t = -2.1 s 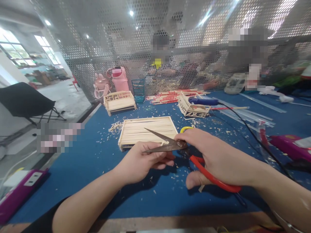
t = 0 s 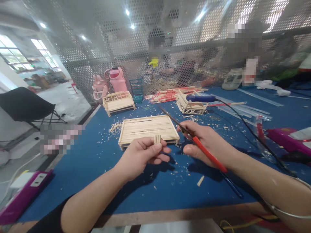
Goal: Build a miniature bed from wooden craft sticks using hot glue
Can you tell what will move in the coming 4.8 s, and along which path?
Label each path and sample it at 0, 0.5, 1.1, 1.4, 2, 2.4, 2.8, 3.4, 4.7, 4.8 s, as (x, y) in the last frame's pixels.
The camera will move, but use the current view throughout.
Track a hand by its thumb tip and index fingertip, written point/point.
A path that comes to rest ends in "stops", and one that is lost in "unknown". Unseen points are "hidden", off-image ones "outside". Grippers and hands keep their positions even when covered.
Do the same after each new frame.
scissors with red and yellow handles: (189, 134) (179, 142) (179, 144) (179, 143) (180, 143) (180, 142) (180, 143) (181, 143) (191, 126) (198, 121)
bundle of short wooden sticks: (157, 140) (161, 142) (161, 144) (162, 144) (162, 144) (161, 144) (162, 145) (162, 144) (159, 142) (163, 147)
left hand: (170, 146)/(166, 147) (172, 147)/(171, 146) (167, 149)/(172, 151) (164, 150)/(172, 153) (165, 150)/(173, 151) (164, 147)/(171, 149) (164, 148)/(172, 146) (163, 147)/(171, 145) (171, 147)/(168, 148) (173, 151)/(169, 156)
right hand: (179, 150)/(176, 136) (175, 178)/(170, 142) (176, 181)/(168, 142) (176, 182)/(169, 141) (177, 183)/(168, 139) (177, 183)/(168, 135) (176, 184)/(168, 136) (177, 183)/(170, 135) (180, 133)/(182, 125) (184, 127)/(187, 119)

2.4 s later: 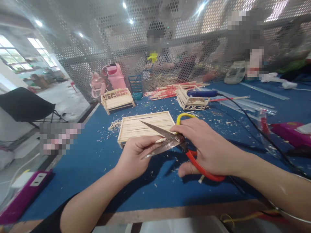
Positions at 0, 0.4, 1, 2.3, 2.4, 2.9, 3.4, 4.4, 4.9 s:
scissors with red and yellow handles: (180, 139) (180, 140) (181, 140) (192, 122) (199, 117) (220, 121) (213, 125) stops
bundle of short wooden sticks: (161, 141) (162, 142) (162, 142) (159, 140) (163, 145) (164, 152) (160, 144) (165, 149) (168, 152)
left hand: (164, 144)/(171, 146) (163, 145)/(172, 144) (162, 145)/(171, 142) (171, 145)/(168, 145) (173, 148)/(169, 153) (174, 150)/(172, 162) (170, 141)/(169, 154) (173, 154)/(174, 158) (180, 157)/(178, 161)
right hand: (177, 181)/(168, 132) (177, 182)/(168, 133) (177, 182)/(169, 132) (180, 130)/(182, 121) (185, 123)/(187, 115) (217, 128)/(219, 120) (195, 108)/(191, 112) (172, 147)/(169, 143) (173, 147)/(169, 144)

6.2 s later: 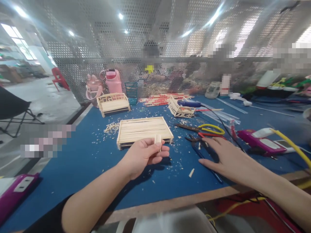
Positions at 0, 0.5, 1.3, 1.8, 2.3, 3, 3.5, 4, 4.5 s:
blue-handled cutting pliers: (200, 146) (209, 153) (206, 145) (204, 138) (196, 142) (185, 147) (183, 147) (184, 150) (187, 151)
bundle of short wooden sticks: (158, 140) (158, 140) (155, 140) (154, 141) (155, 141) (161, 143) (163, 146) (164, 148) (163, 145)
left hand: (162, 144)/(165, 144) (164, 144)/(166, 144) (166, 140)/(162, 146) (166, 139)/(162, 146) (166, 139)/(162, 146) (173, 146)/(168, 148) (175, 148)/(170, 151) (175, 150)/(171, 155) (175, 148)/(171, 152)
right hand: (200, 158)/(201, 138) (209, 161)/(204, 141) unknown

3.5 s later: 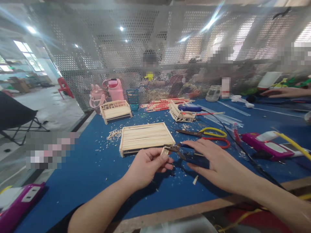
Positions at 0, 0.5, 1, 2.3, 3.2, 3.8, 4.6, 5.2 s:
blue-handled cutting pliers: (186, 153) (186, 156) (189, 158) (188, 156) (188, 148) (200, 149) (201, 136) (197, 136)
bundle of short wooden sticks: (165, 153) (166, 155) (165, 152) (166, 154) (165, 150) (165, 154) (98, 111) (100, 114)
left hand: (177, 155)/(172, 158) (177, 158)/(174, 162) (177, 156)/(173, 159) (170, 157)/(173, 160) (174, 154)/(173, 156) (173, 156)/(171, 162) (99, 113)/(101, 116) (101, 113)/(104, 116)
right hand: (188, 162)/(182, 144) (189, 164)/(183, 145) (196, 160)/(184, 149) (202, 163)/(185, 139) (201, 159)/(184, 138) (202, 149)/(206, 142) (191, 136)/(184, 134) (186, 135)/(180, 137)

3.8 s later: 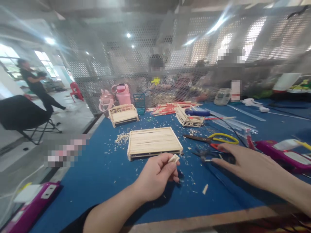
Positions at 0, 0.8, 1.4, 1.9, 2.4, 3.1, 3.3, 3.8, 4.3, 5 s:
blue-handled cutting pliers: (210, 156) (208, 148) (203, 147) (203, 146) (203, 147) (220, 147) stops
bundle of short wooden sticks: (173, 160) (108, 115) (110, 118) (106, 113) (135, 102) (178, 147) (166, 143) (118, 150) (123, 155) (119, 139)
left hand: (183, 162)/(179, 168) (109, 116)/(111, 120) (111, 117)/(113, 120) (108, 115)/(110, 118) (138, 104)/(137, 108) (194, 148)/(187, 155) (176, 141)/(170, 148) (117, 150)/(118, 155) (129, 157)/(128, 171) (203, 152)/(203, 156)
right hand: (212, 155)/(216, 148) (200, 142)/(193, 140) (196, 141)/(189, 143) (197, 141)/(188, 141) (195, 140)/(190, 143) (181, 146)/(176, 154) (171, 136)/(171, 145) (212, 183)/(210, 192) (223, 148)/(223, 156) (231, 145)/(234, 149)

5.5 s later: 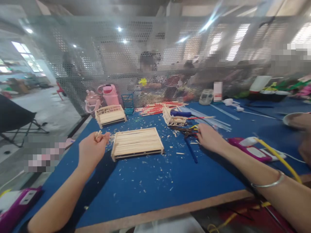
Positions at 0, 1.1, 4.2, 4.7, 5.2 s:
bundle of short wooden sticks: (100, 135) (117, 138) (119, 155) stops
left hand: (110, 135)/(104, 144) (118, 139)/(116, 147) unknown
right hand: (197, 132)/(198, 133) (177, 132)/(187, 129) unknown

